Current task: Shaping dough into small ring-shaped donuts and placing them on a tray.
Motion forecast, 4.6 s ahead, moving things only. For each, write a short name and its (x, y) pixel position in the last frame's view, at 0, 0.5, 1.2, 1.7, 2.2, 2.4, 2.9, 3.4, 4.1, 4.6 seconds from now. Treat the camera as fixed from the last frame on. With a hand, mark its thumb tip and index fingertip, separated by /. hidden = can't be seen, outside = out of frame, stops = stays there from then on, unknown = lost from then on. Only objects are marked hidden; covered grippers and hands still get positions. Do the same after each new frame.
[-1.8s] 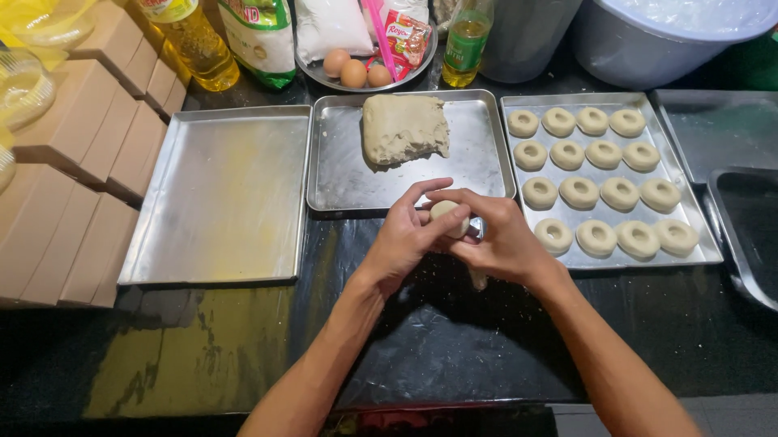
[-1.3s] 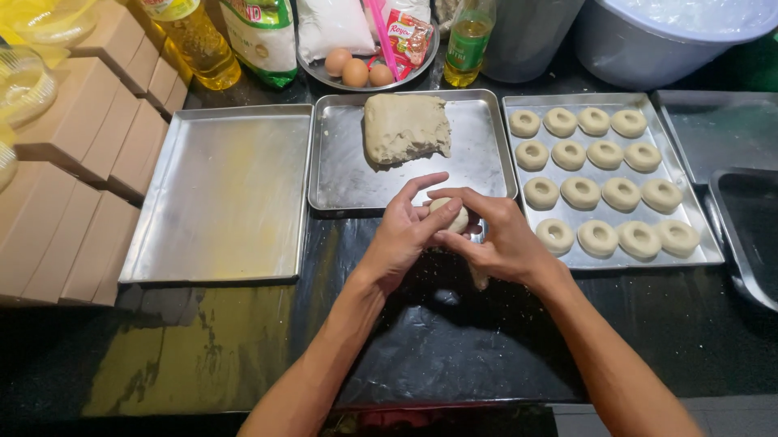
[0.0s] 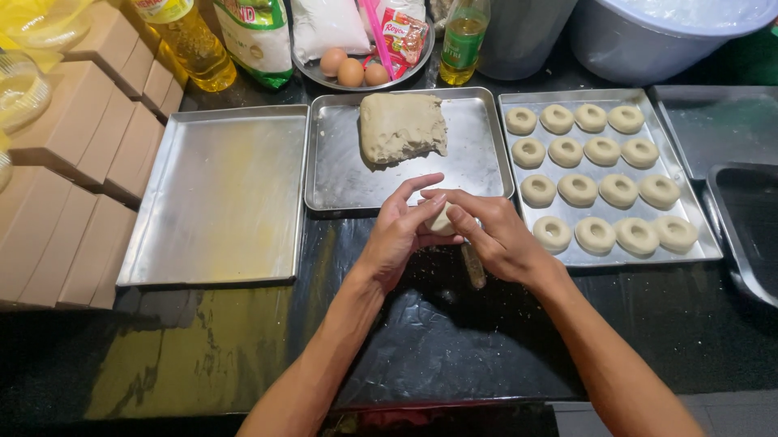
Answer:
small round piece of dough: (439, 217) (441, 219) (446, 211) (449, 213) (453, 219) (461, 219) (465, 222) (459, 224) stops
left hand: (439, 196)/(445, 176) (440, 197)/(444, 179) (459, 215)/(438, 175) (464, 223)/(440, 173) (467, 229)/(445, 174) (461, 214)/(442, 170) (472, 234)/(453, 174) (467, 227)/(447, 172) (469, 234)/(450, 180) (474, 243)/(455, 177)
right hand: (450, 211)/(431, 196) (431, 245)/(429, 211) (440, 230)/(444, 192) (442, 234)/(436, 190) (443, 237)/(437, 203) (442, 230)/(449, 203) (441, 237)/(444, 210) (437, 243)/(430, 197) (440, 243)/(434, 212) (441, 242)/(432, 208)

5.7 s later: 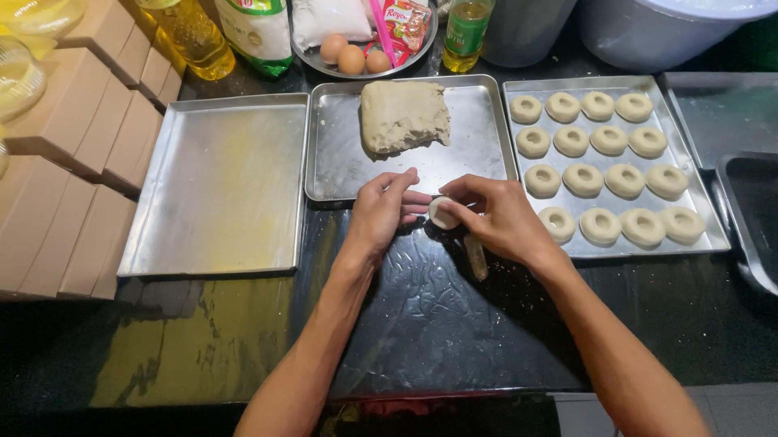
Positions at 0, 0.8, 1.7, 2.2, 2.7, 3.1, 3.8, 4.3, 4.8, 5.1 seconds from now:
small tube-shaped hole cutter: (475, 256) (475, 256) (458, 198) (453, 206) stops
left hand: (410, 171)/(419, 181) (429, 197)/(426, 198) (451, 236)/(437, 210) (441, 229)/(436, 207) (459, 203)/(456, 186) (456, 202)/(456, 185) (455, 204)/(446, 184) (423, 199)/(421, 196) (440, 219)/(423, 206) (441, 230)/(424, 203)
right hand: (445, 206)/(445, 191) (456, 208)/(467, 205) (466, 194)/(465, 170) (463, 211)/(457, 193) (467, 215)/(460, 197) (462, 213)/(458, 199) (461, 213)/(456, 199) (460, 216)/(444, 193) (448, 214)/(460, 198) (452, 215)/(450, 195)

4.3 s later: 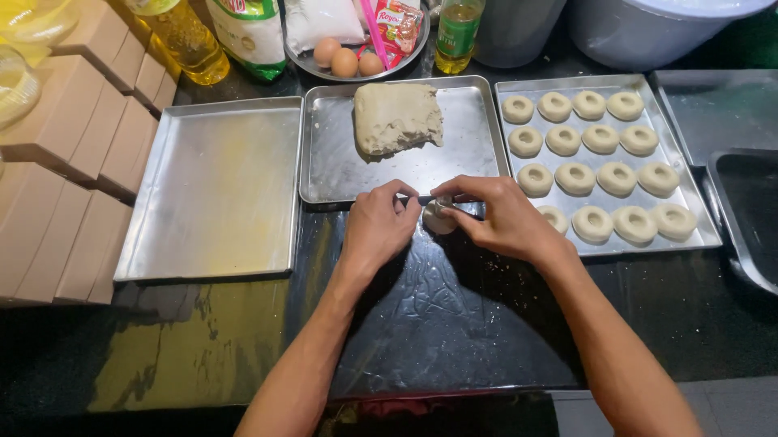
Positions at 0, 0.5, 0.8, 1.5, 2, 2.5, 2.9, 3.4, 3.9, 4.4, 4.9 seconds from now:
left hand: (415, 199)/(413, 196) (432, 219)/(415, 206) (433, 230)/(417, 203) (438, 234)/(432, 203) (434, 225)/(432, 202) (435, 227)/(438, 197) (433, 228)/(438, 199) (434, 228)/(437, 197) (434, 226)/(432, 200) (434, 228)/(438, 196) (437, 227)/(436, 203)
right hand: (452, 215)/(435, 193) (439, 213)/(452, 198) (443, 214)/(441, 195) (439, 210)/(454, 198) (442, 213)/(445, 196) (439, 217)/(445, 203) (440, 220)/(445, 202) (444, 219)/(439, 202) (449, 218)/(433, 200) (442, 218)/(443, 201) (436, 214)/(455, 202)

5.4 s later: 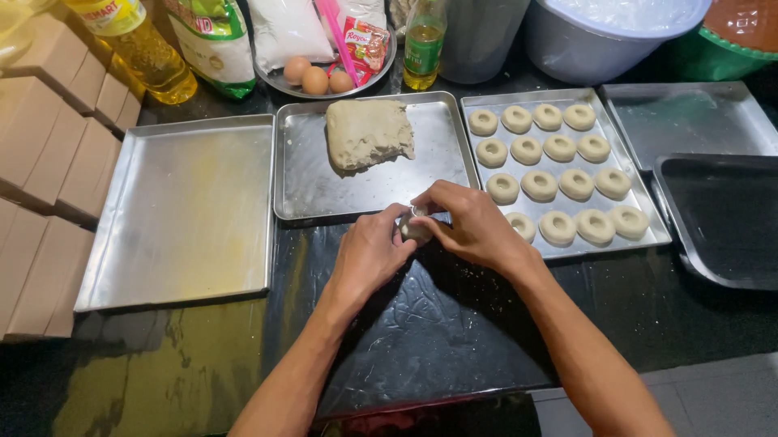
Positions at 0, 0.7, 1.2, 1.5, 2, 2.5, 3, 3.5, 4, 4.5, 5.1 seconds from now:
small round piece of dough: (416, 227) (420, 228) (418, 227) (417, 228) (416, 229) (416, 229) (413, 233) (411, 229) (412, 210) (400, 217) (396, 216)
small tube-shaped hole cutter: (417, 214) (433, 214) (433, 253) (431, 256) (440, 265) stops
left hand: (409, 240)/(409, 215) (425, 242)/(416, 227) (426, 248)/(415, 228) (427, 244)/(416, 229) (429, 247)/(415, 234) (430, 249)/(416, 231) (402, 206)/(397, 206) (402, 204)/(396, 207) (389, 186)/(406, 215) (380, 187)/(412, 203) (381, 186)/(413, 200)
right hand: (416, 223)/(421, 207) (438, 200)/(452, 196) (433, 236)/(450, 233) (429, 236)/(445, 230) (431, 237)/(444, 231) (432, 225)/(440, 221) (413, 241)/(420, 217) (413, 246)/(420, 221) (411, 215)/(418, 198) (394, 235)/(398, 214) (397, 241)/(394, 215)

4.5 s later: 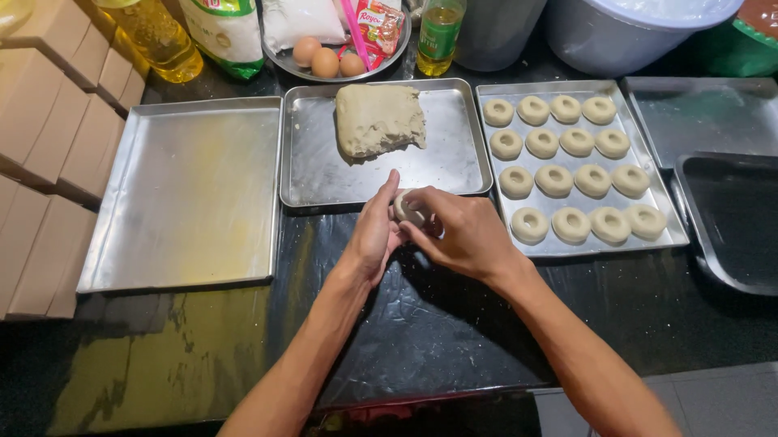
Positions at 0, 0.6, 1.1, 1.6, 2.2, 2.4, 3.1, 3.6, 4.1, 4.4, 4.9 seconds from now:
left hand: (390, 176)/(422, 193) (392, 175)/(424, 191) (395, 177)/(426, 194) (392, 176)/(423, 195) (371, 169)/(422, 184) (366, 169)/(422, 178) (368, 169)/(424, 177) (365, 169)/(428, 182) (370, 168)/(442, 195) stops
right hand: (404, 226)/(409, 204) (406, 232)/(405, 205) (405, 236)/(418, 220) (422, 204)/(430, 186) (418, 216)/(425, 204) (410, 226)/(421, 213) (415, 215)/(421, 210) (416, 216)/(436, 200) (420, 206)/(428, 178) (417, 210)/(423, 186) (421, 203)/(424, 186)

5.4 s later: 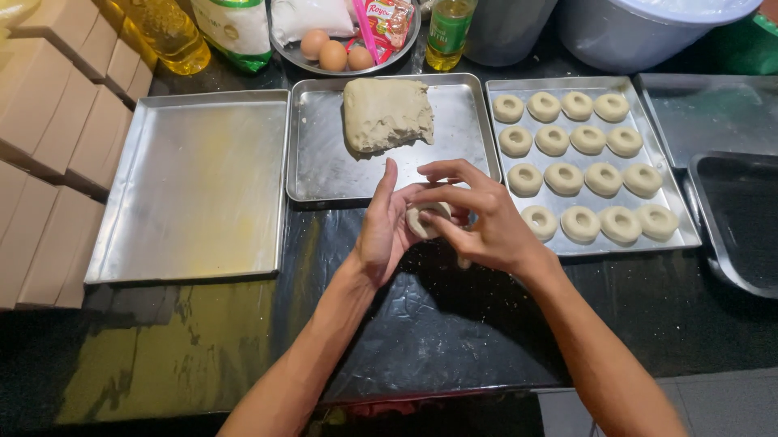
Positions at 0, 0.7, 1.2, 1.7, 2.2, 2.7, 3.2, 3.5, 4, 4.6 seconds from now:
small round piece of dough: (427, 217) (425, 219) (426, 221) (424, 216) (413, 203) (409, 203) (409, 213) stops
left hand: (384, 163)/(451, 194) (387, 165)/(451, 194) (391, 165)/(451, 202) (386, 163)/(449, 190) (373, 162)/(429, 180) stops
right hand: (430, 219)/(415, 201) (435, 200)/(426, 189) (430, 211)/(422, 189) (434, 199)/(429, 185) (418, 228)/(426, 211) (414, 229)/(417, 209) (403, 243)/(417, 220) stops

